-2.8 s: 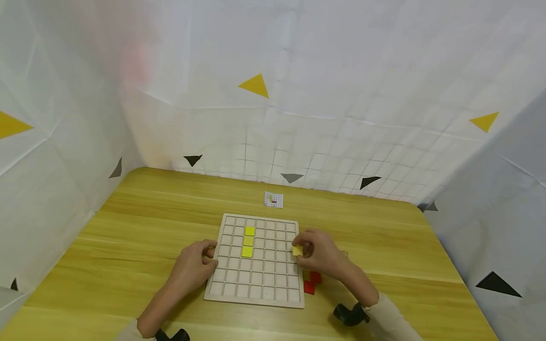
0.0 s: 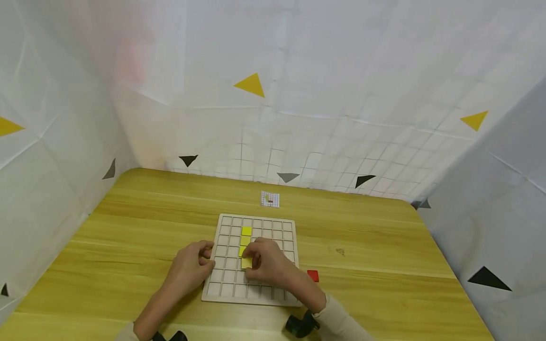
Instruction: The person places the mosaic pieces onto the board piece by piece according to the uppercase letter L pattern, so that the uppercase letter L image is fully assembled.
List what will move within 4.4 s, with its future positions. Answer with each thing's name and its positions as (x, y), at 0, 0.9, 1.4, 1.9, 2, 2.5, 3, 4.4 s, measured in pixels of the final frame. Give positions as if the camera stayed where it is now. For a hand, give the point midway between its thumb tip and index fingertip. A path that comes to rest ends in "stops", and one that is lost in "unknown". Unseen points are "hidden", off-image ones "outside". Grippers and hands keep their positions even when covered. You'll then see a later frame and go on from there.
right hand: (250, 266) (247, 265) (251, 262) (274, 250) (281, 250) (315, 258) (320, 271) (321, 278)

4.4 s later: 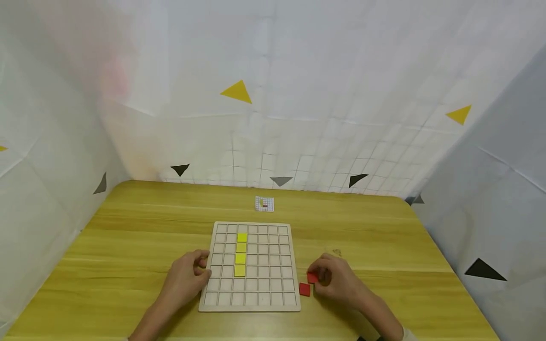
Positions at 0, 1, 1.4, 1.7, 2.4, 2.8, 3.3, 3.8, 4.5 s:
red square mosaic tile: (312, 278) (309, 273) (305, 271) (299, 270) (284, 270) (276, 270) (270, 268) (264, 271) (255, 270)
right hand: (319, 280) (315, 276) (310, 274) (304, 272) (289, 273) (281, 272) (275, 271) (269, 272) (260, 272)

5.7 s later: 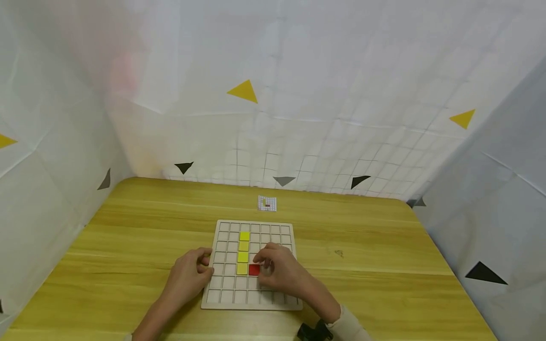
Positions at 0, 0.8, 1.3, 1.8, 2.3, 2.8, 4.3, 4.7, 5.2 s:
red square mosaic tile: (307, 289) (307, 289) (307, 289) (307, 289) (307, 289) (307, 289) (307, 278) (305, 274) (295, 273)
right hand: (264, 270) (292, 259) (310, 264) (317, 272) (319, 284) (316, 290) (312, 280) (308, 278) (299, 276)

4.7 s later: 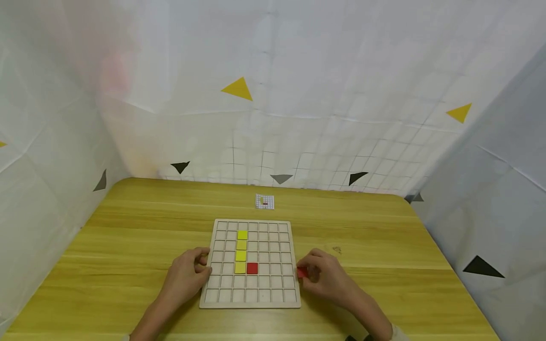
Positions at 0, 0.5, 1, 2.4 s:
red square mosaic tile: (303, 272) (293, 270) (287, 270) hidden
right hand: (306, 275) (297, 273) (291, 272) unknown

